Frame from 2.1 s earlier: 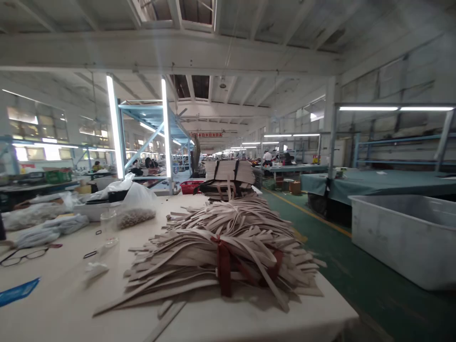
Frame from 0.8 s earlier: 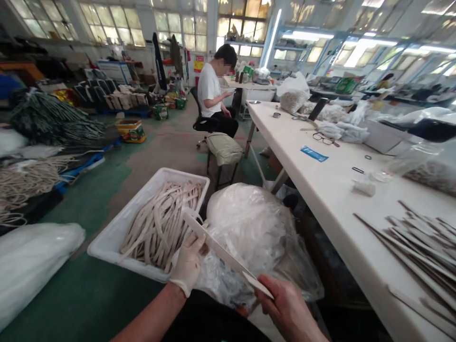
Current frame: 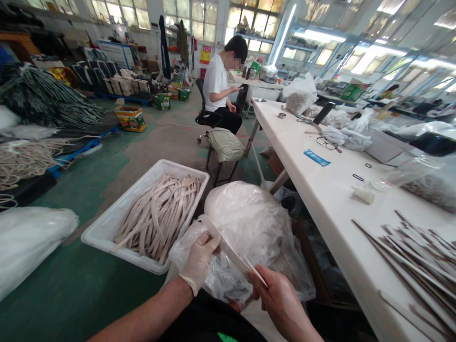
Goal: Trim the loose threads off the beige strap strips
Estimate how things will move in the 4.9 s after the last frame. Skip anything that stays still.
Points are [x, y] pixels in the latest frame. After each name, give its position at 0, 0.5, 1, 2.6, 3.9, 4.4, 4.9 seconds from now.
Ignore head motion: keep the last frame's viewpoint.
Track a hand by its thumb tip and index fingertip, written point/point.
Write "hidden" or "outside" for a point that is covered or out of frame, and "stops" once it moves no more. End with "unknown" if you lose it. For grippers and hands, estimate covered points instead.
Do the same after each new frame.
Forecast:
beige strap strip: [228, 250] [230, 247] [236, 250] [231, 281] [281, 294] [263, 265] [267, 271]
beige strap strip: [256, 273] hidden hidden [325, 335] [310, 256] [268, 278] [298, 276]
left hand: [224, 239]/[223, 233] [231, 244]/[230, 237] [239, 254]/[238, 245] [204, 209]/[211, 203] unknown
right hand: [248, 270]/[252, 289] [251, 274]/[253, 290] [252, 274]/[254, 290] outside [295, 273]/[277, 264] [259, 282]/[249, 282] [285, 273]/[272, 270]

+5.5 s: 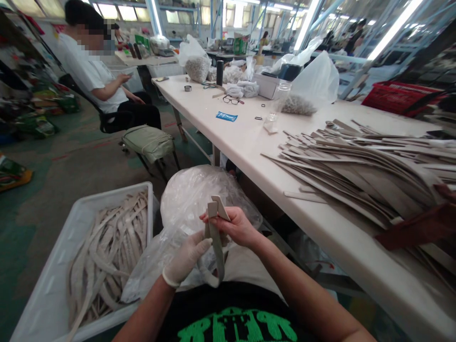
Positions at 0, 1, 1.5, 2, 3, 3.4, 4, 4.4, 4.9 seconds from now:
beige strap strip: [215, 249] [77, 283] outside [67, 255] hidden hidden hidden hidden hidden
beige strap strip: [220, 207] [229, 201] [242, 224] [241, 227] [240, 223] [196, 270] [211, 223] [222, 216] [211, 250]
clear plastic sleeve: hidden hidden hidden hidden hidden hidden [209, 267] [206, 260] [197, 238]
left hand: [217, 236]/[224, 239] outside outside [55, 253]/[35, 253] [176, 261]/[188, 255] [186, 286]/[193, 284] [206, 262]/[214, 265] [207, 256]/[208, 260] [194, 227]/[196, 228]
right hand: [210, 220]/[202, 223] [217, 207]/[213, 209] [232, 228]/[230, 235] [234, 232]/[232, 236] [233, 229]/[227, 238] [190, 250]/[192, 274] [199, 240]/[202, 244] [212, 223]/[209, 239] [204, 261]/[207, 282]

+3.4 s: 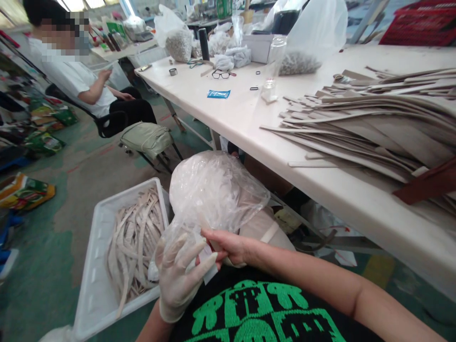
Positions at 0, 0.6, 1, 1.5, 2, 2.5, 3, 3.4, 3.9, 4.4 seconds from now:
beige strap strip: [208, 249] [215, 205] [226, 197] [220, 229] [214, 232] [217, 232] [176, 221] [155, 234] [167, 237] [178, 233]
clear plastic sleeve: hidden [220, 244] [216, 239] [205, 220] [206, 222] [209, 223] [161, 216] [140, 230] [144, 237] [167, 233]
left hand: [201, 263]/[207, 261] [216, 241]/[224, 242] [216, 235]/[219, 239] [200, 211]/[202, 212] [202, 214]/[205, 214] [209, 217]/[214, 219] [175, 220]/[181, 216] [154, 235]/[163, 227] [156, 236]/[165, 228] [172, 234]/[184, 226]
right hand: [199, 232]/[205, 253] [205, 222]/[209, 226] [216, 204]/[216, 220] [214, 240]/[220, 258] [209, 245]/[216, 266] [209, 242]/[217, 262] [200, 231]/[203, 241] [180, 239]/[190, 250] [187, 237]/[198, 246] [190, 238]/[206, 245]

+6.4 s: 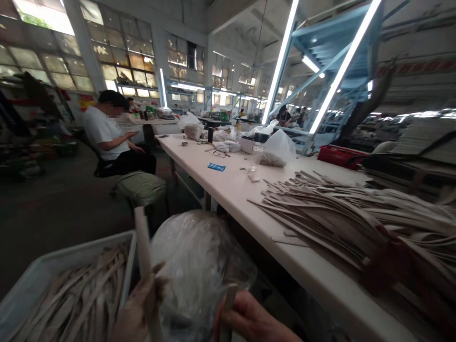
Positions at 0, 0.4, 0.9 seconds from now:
beige strap strip: [146, 271] [207, 281] [200, 287]
clear plastic sleeve: [143, 242] [218, 289] [199, 302]
left hand: [159, 272]/[166, 266] [198, 322]/[210, 318] [208, 297]/[216, 310]
right hand: [220, 315]/[209, 328] [220, 242]/[208, 251] [198, 262]/[184, 274]

